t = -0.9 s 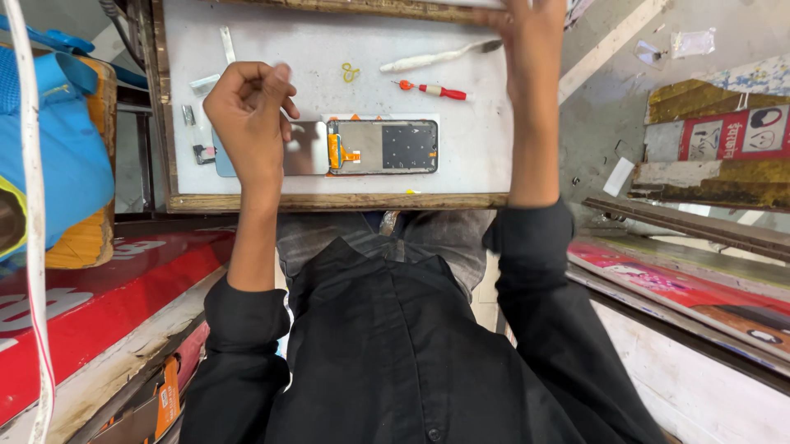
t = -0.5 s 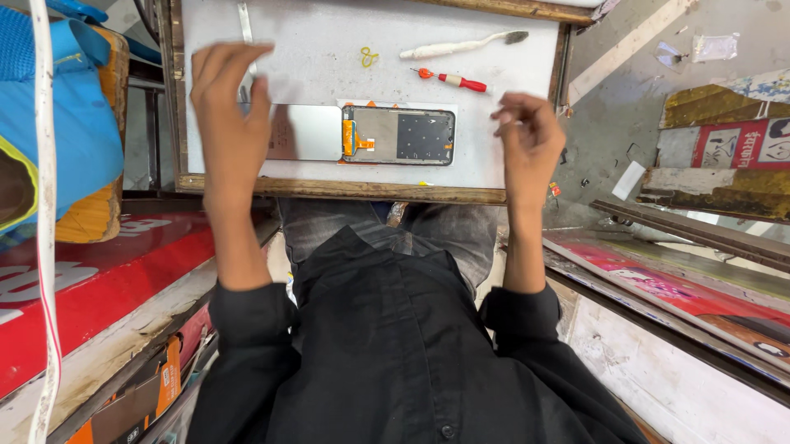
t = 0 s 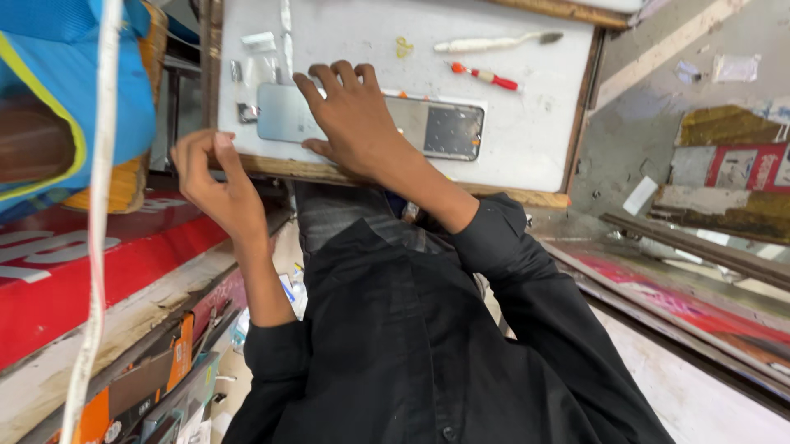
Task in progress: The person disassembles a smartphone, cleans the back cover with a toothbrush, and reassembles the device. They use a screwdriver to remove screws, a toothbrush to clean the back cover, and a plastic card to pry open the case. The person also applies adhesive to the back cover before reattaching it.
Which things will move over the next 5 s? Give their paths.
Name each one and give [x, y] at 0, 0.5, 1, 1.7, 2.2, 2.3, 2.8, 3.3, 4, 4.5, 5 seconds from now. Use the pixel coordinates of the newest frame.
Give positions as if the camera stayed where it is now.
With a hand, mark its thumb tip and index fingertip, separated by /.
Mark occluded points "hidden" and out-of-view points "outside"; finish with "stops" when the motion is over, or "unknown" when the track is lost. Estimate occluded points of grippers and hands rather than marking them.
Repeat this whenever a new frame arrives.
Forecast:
smartphone with orange-and-black film on its attached screen: [370, 123] [377, 131] [377, 128] [429, 130] [424, 127] [424, 127] [429, 130] [456, 124] [466, 96] [471, 72] [479, 72]
left hand: [223, 134]/[231, 143] [214, 150]/[214, 139] [324, 148]/[319, 112] [380, 160]/[389, 90] [381, 152]/[390, 89] [381, 152]/[390, 90] [386, 155]/[395, 91] [423, 125]/[417, 117] [461, 115]/[458, 108] [439, 106]/[441, 89] [453, 135]/[458, 116]
right hand: [312, 143]/[302, 77] [320, 157]/[293, 91] [357, 158]/[354, 67] [455, 158]/[471, 103] [472, 140]/[485, 118] [469, 139]/[484, 116] [467, 144]/[487, 118] [523, 101]/[502, 82] [503, 103]/[456, 77] [521, 59]/[456, 40] [525, 66]/[463, 53]

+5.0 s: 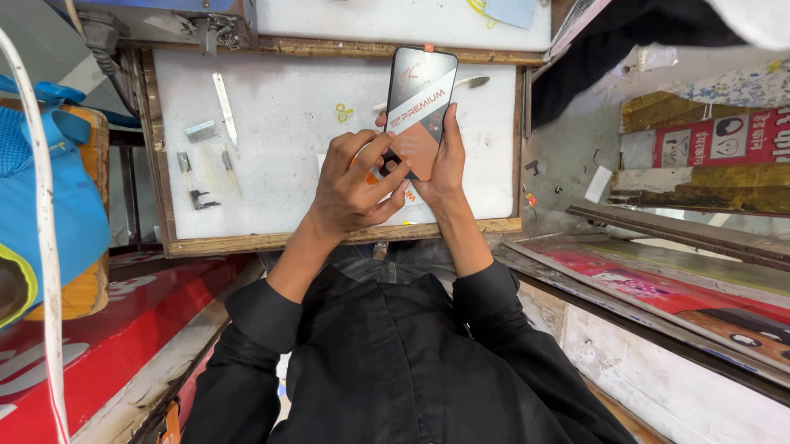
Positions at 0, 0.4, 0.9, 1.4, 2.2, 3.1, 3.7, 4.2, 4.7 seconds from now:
left hand: [403, 183]/[404, 166] [396, 156]/[385, 113] [402, 183]/[397, 166] [400, 180]/[407, 163] [402, 174]/[408, 150] [395, 175]/[398, 169] stops
right hand: [458, 107]/[398, 102] [447, 112]/[402, 103] [453, 113]/[397, 98] [465, 109]/[404, 92] [467, 109]/[409, 90] [461, 110]/[406, 84] stops

